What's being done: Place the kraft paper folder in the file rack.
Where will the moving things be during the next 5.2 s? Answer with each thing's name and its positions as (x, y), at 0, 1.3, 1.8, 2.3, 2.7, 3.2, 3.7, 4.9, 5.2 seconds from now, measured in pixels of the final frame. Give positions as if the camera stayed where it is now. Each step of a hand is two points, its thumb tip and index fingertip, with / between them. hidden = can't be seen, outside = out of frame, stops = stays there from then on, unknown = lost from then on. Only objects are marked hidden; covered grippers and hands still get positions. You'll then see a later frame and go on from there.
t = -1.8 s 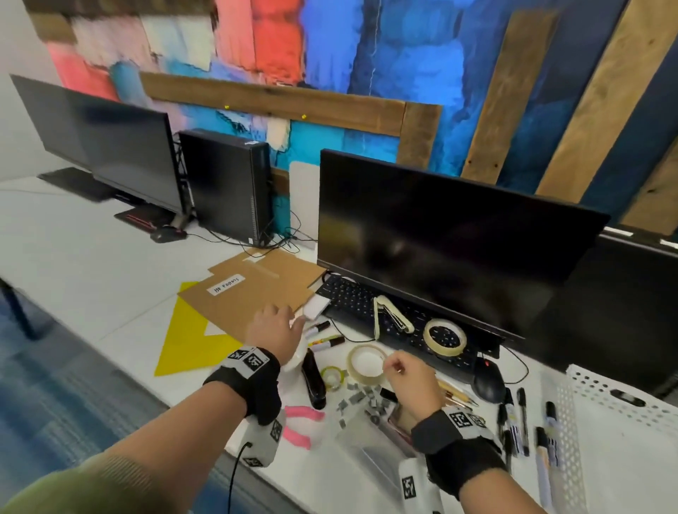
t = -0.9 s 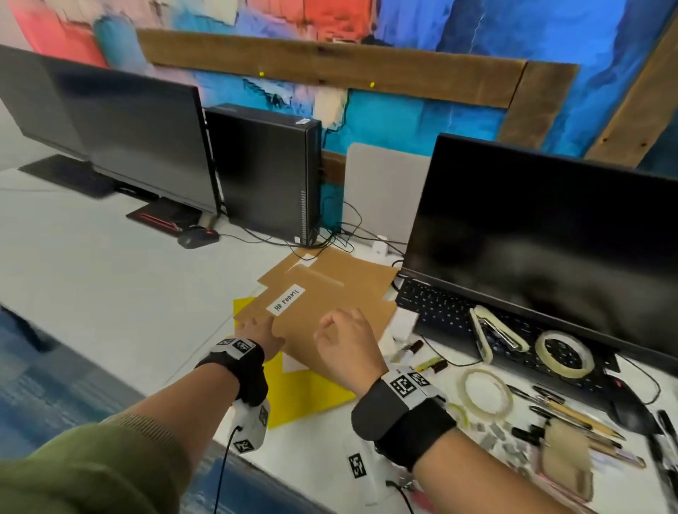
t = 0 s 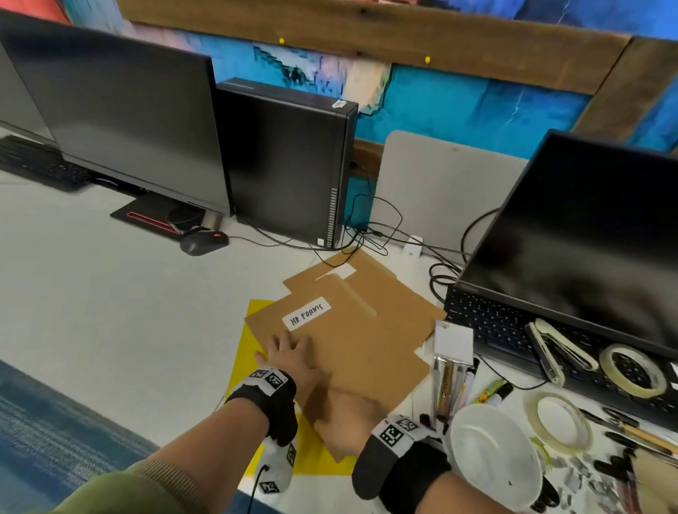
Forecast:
stack of kraft paper folders: (344, 341) (338, 355) (342, 335) (330, 339) (341, 325) (359, 280) (367, 296) (675, 352) outside
left hand: (328, 368)/(307, 336) (316, 365)/(285, 326) (306, 325)/(279, 324) (300, 335)/(274, 306) (297, 312)/(286, 295) (313, 296)/(297, 278) (315, 324)/(302, 300) (637, 381)/(620, 323) (672, 399)/(667, 346)
right hand: (318, 417)/(327, 399) (381, 345)/(386, 342) (392, 352)/(394, 351) (389, 341)/(421, 329) (379, 321)/(395, 315) (413, 291)/(409, 269) (425, 317)/(418, 298) outside outside

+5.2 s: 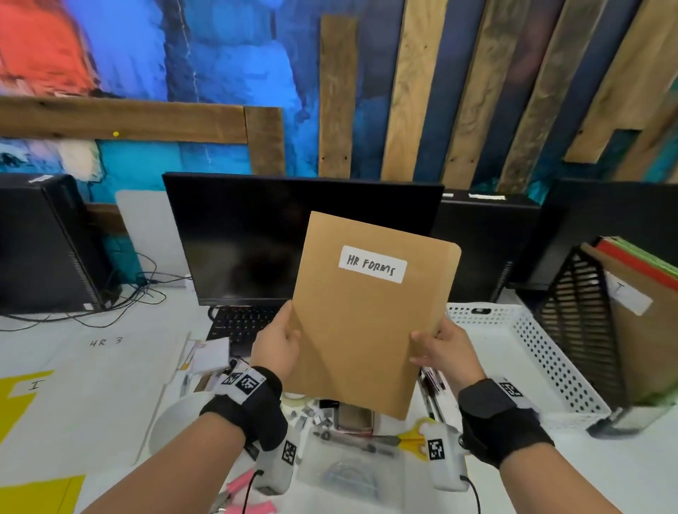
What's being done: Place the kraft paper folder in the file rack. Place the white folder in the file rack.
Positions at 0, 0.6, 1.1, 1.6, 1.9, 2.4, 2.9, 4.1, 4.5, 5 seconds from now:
stack of kraft paper folders: (367, 313) (458, 334) (615, 332) outside outside outside (666, 308) outside outside hidden
left hand: (294, 329)/(290, 295) (377, 327)/(382, 298) (516, 334)/(517, 309) (604, 350)/(600, 321) (621, 364)/(635, 337) (588, 372)/(624, 346) (586, 371)/(623, 345) (573, 356)/(567, 344) (466, 358)/(452, 338) (284, 349)/(262, 339)
right hand: (415, 330)/(414, 312) (508, 359)/(507, 350) outside outside outside outside outside/(672, 348) (624, 334)/(611, 329) (508, 363)/(497, 342) (365, 362)/(360, 335)

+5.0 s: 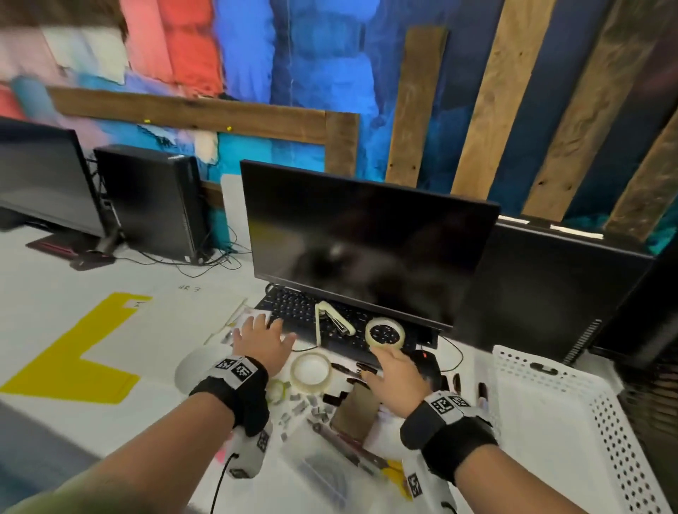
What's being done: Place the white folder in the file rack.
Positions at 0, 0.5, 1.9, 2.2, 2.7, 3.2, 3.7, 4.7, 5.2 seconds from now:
white folder with yellow folder: (159, 334) (159, 334) (143, 349) (130, 358) (130, 275) (153, 264) (212, 267) (463, 392) (648, 421)
left hand: (293, 330)/(281, 317) (169, 321)/(156, 311) (95, 342)/(56, 332) (97, 337)/(67, 335) (74, 268)/(65, 269) (103, 285)/(83, 266) (166, 266)/(145, 242) (410, 380)/(400, 332) (556, 428)/(541, 376)
right hand: (362, 368)/(369, 342) (232, 329)/(247, 314) (152, 358)/(186, 346) (139, 362)/(183, 351) (157, 291)/(163, 284) (171, 286)/(178, 286) (219, 283)/(223, 272) (505, 422)/(512, 445) outside

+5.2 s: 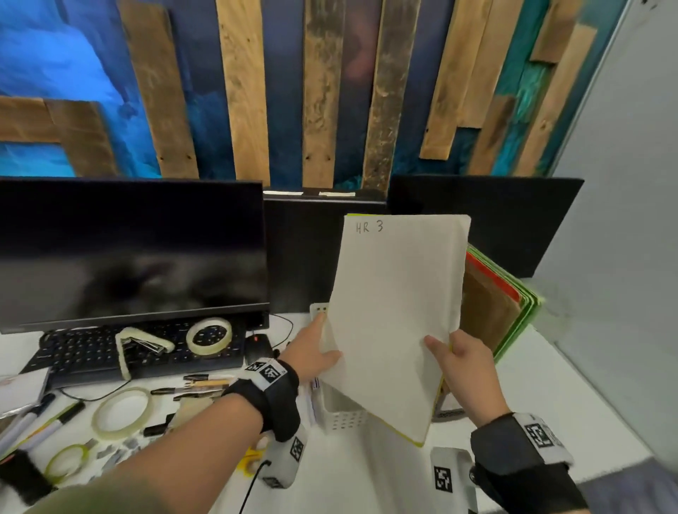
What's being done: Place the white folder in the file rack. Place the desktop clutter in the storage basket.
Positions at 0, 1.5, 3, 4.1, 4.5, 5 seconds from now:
stack of kraft paper folders: (487, 309) (460, 321) (459, 317) (467, 305) stops
white folder with yellow folder: (392, 318) (620, 182) (488, 318) (447, 252) stops
left hand: (343, 352)/(332, 316) (459, 291)/(480, 266) (442, 313)/(461, 262) (260, 412)/(262, 409) (175, 460)/(184, 449) (123, 498)/(131, 468)
right hand: (427, 337)/(443, 362) (657, 237)/outside (469, 367)/(468, 379) (352, 413)/(346, 422) (275, 451)/(269, 464) (189, 509)/(192, 487)

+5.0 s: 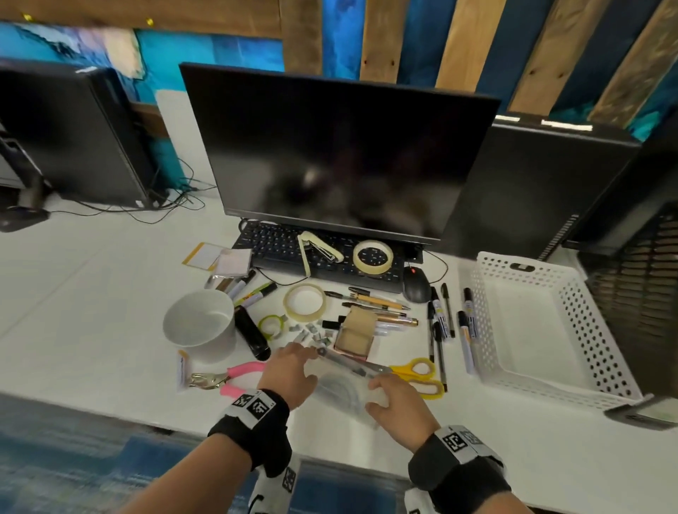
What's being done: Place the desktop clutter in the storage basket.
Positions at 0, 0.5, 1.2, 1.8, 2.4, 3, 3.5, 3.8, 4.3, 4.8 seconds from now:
clear plastic geometry case: (344, 388) (314, 372) (307, 371) (319, 379) (439, 345) (547, 336) (524, 363) (521, 378) stops
pink-handled hole punch: (228, 379) (228, 379) (228, 379) (262, 385) (383, 351) (480, 323) (488, 316) (494, 320) (532, 334) (531, 364)
left hand: (314, 370)/(317, 349) (298, 372)/(298, 346) (268, 397)/(261, 356) (267, 408)/(267, 367) (395, 371)/(389, 332) (493, 342)/(474, 312) (503, 330)/(491, 297) (501, 336)/(496, 307) (533, 352)/(520, 323) (522, 379)/(500, 318)
right hand: (367, 400)/(366, 383) (341, 405)/(342, 366) (330, 407)/(341, 352) (339, 416)/(352, 366) (443, 387)/(453, 336) (558, 372)/(555, 327) (534, 380)/(523, 352) (542, 362)/(527, 348) (551, 354)/(543, 357) (536, 378)/(541, 391)

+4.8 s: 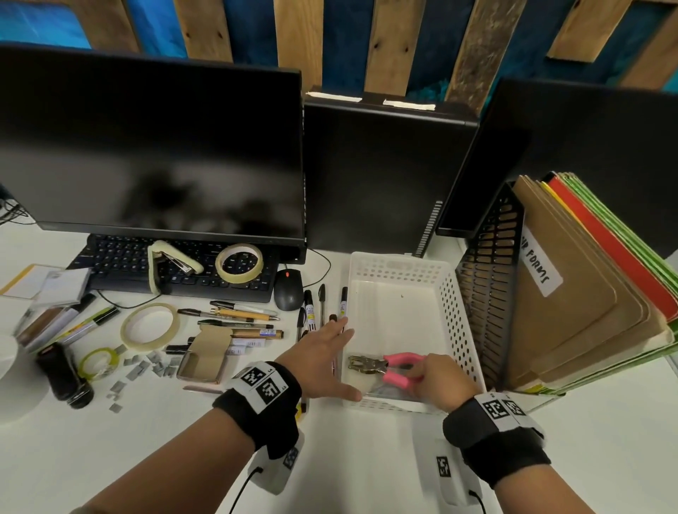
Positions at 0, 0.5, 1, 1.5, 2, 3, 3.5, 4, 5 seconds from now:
pink-handled hole punch: (389, 369) (381, 377) (377, 376) stops
black stapler: (65, 375) (65, 375) (65, 375) (65, 375) (56, 360) (89, 352) (106, 320) (273, 309) (351, 305)
roll of beige tape: (149, 326) (149, 326) (149, 326) (149, 326) (149, 326) (145, 320) (191, 304) (346, 296) (367, 336)
left hand: (365, 393)/(355, 323) (363, 392)/(354, 323) (274, 373)/(273, 338) (122, 385)/(122, 357) (82, 375)/(83, 351) (72, 378)/(55, 362) (102, 343)/(91, 328) (273, 322)/(272, 311) (360, 316)/(357, 310)
right hand: (390, 385)/(400, 396) (390, 374)/(401, 372) (319, 328)/(319, 336) (178, 370)/(182, 371) (137, 351)/(139, 334) (149, 334)/(148, 337) (200, 325)/(191, 322) (353, 315)/(347, 315) (367, 309)/(361, 324)

